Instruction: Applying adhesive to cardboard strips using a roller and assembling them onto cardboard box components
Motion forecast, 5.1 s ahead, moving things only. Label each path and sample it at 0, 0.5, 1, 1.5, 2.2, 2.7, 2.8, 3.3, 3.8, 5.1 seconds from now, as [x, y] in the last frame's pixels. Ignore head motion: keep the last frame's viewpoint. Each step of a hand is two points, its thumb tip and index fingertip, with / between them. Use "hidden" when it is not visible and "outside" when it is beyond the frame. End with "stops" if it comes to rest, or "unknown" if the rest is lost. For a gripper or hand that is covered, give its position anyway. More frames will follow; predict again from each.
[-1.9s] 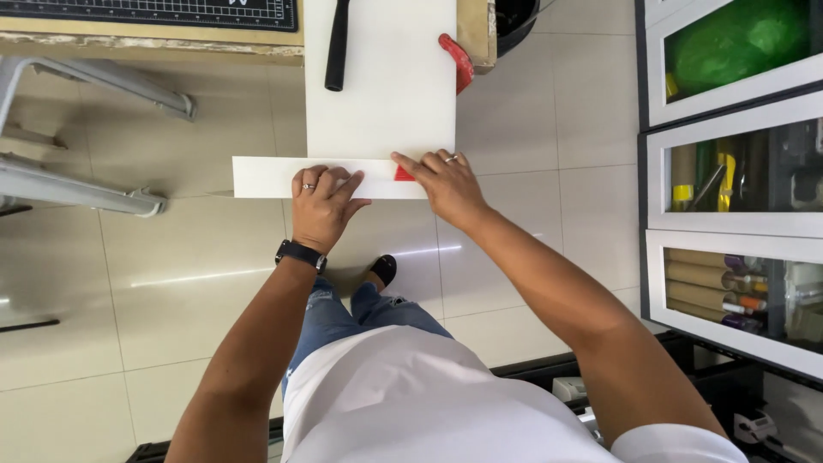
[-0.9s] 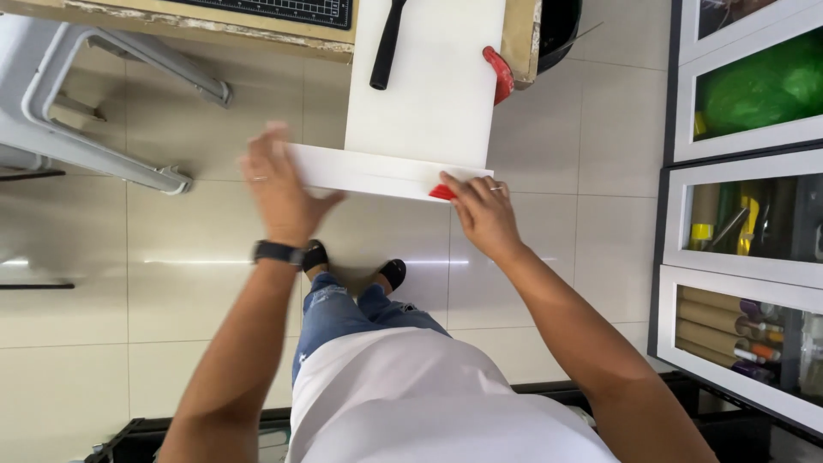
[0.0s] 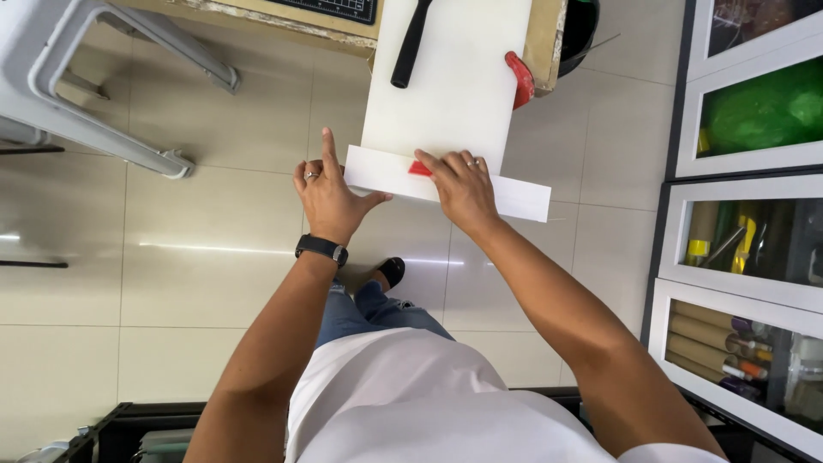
small red plastic scraper: [420, 168] [379, 171] [361, 181] [461, 174] [353, 160] [365, 168] [361, 165] [345, 159] [347, 173] [373, 170]
left hand: [388, 198]/[322, 133] [385, 196]/[326, 134] [380, 192]/[324, 135] [377, 193]/[327, 133] [373, 195]/[322, 137] [355, 177]/[344, 160] [354, 177]/[342, 159] [351, 174]/[342, 154] [330, 157]/[341, 149] [361, 192]/[348, 125]
right hand: [433, 178]/[418, 156] [396, 175]/[375, 154] [379, 182]/[354, 162] [468, 183]/[456, 160] [371, 176]/[349, 142] [383, 177]/[363, 157] [380, 179]/[360, 159] [367, 171]/[345, 152] [367, 179]/[348, 158] [375, 191]/[390, 164]

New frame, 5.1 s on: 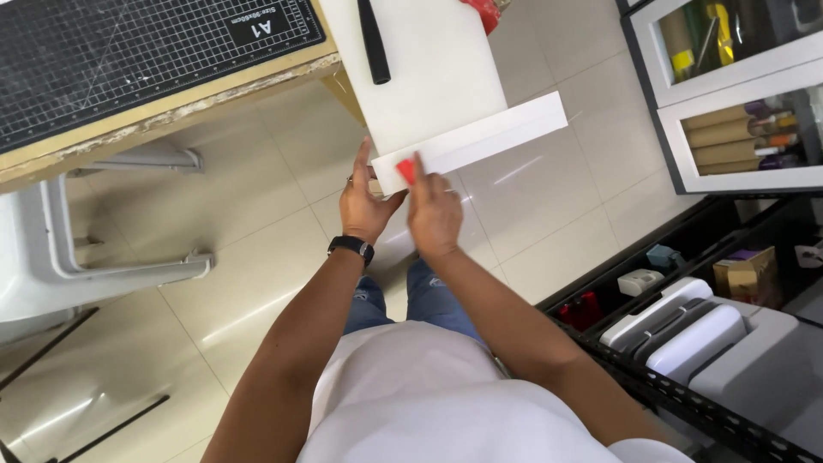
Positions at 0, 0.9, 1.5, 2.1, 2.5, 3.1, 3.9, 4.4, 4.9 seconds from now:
long white cardboard box piece: [469, 143] [467, 141] [464, 141] [460, 149] [445, 155] [421, 162] stops
small red plastic scraper: [406, 171] [384, 179] [391, 172] [422, 161] [519, 130] [398, 167] [510, 134] [530, 128] [514, 134]
left hand: [402, 194]/[360, 144] [395, 196]/[359, 144] [395, 198]/[356, 143] [389, 198]/[343, 148] [374, 206]/[327, 161] [348, 216]/[297, 171] stops
right hand: [417, 188]/[420, 157] [392, 197]/[390, 166] [405, 190]/[405, 160] [421, 182]/[420, 151] [509, 148]/[514, 127] [435, 180]/[425, 160] [514, 149]/[515, 121] [523, 148]/[533, 121] [520, 147]/[520, 126]

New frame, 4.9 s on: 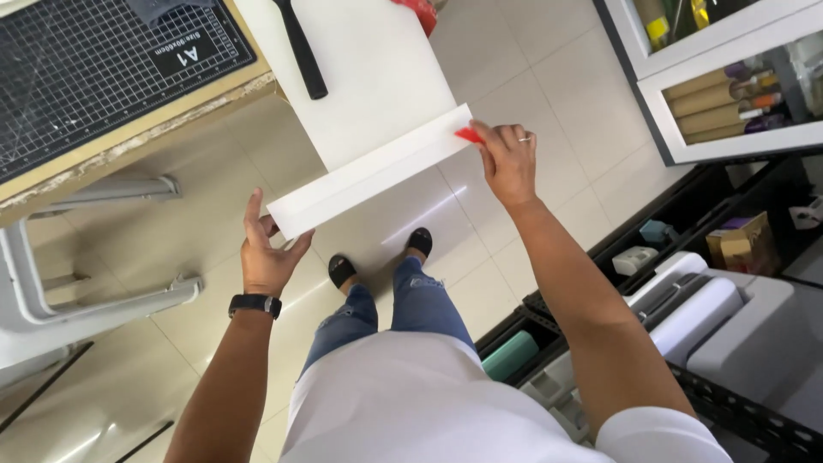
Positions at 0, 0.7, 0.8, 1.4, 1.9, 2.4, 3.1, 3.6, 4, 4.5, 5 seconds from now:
long white cardboard box piece: [373, 171] [377, 174] [377, 175] [419, 155] [417, 156] [415, 155] [403, 160] [396, 160] [399, 174] [431, 213] [350, 363]
small red plastic scraper: [469, 135] [467, 143] [471, 135] [433, 148] [345, 192] [394, 167] [362, 172] [454, 155] [424, 225] [492, 219] [385, 75]
left hand: [309, 237]/[251, 198] [312, 238]/[255, 198] [313, 238]/[256, 198] [354, 216]/[301, 176] [352, 216]/[298, 169] [354, 220]/[298, 169] [340, 221]/[280, 176] [328, 218]/[261, 162] [352, 225]/[330, 213] [411, 279]/[407, 263] [343, 426]/[337, 404]
right hand: [479, 147]/[474, 126] [477, 151]/[478, 126] [476, 149]/[484, 122] [431, 174]/[440, 152] [371, 202]/[368, 175] [406, 188]/[402, 158] [390, 187]/[381, 163] [453, 172]/[458, 150] [429, 237]/[408, 202] [494, 225]/[464, 214] [388, 80]/[385, 40]

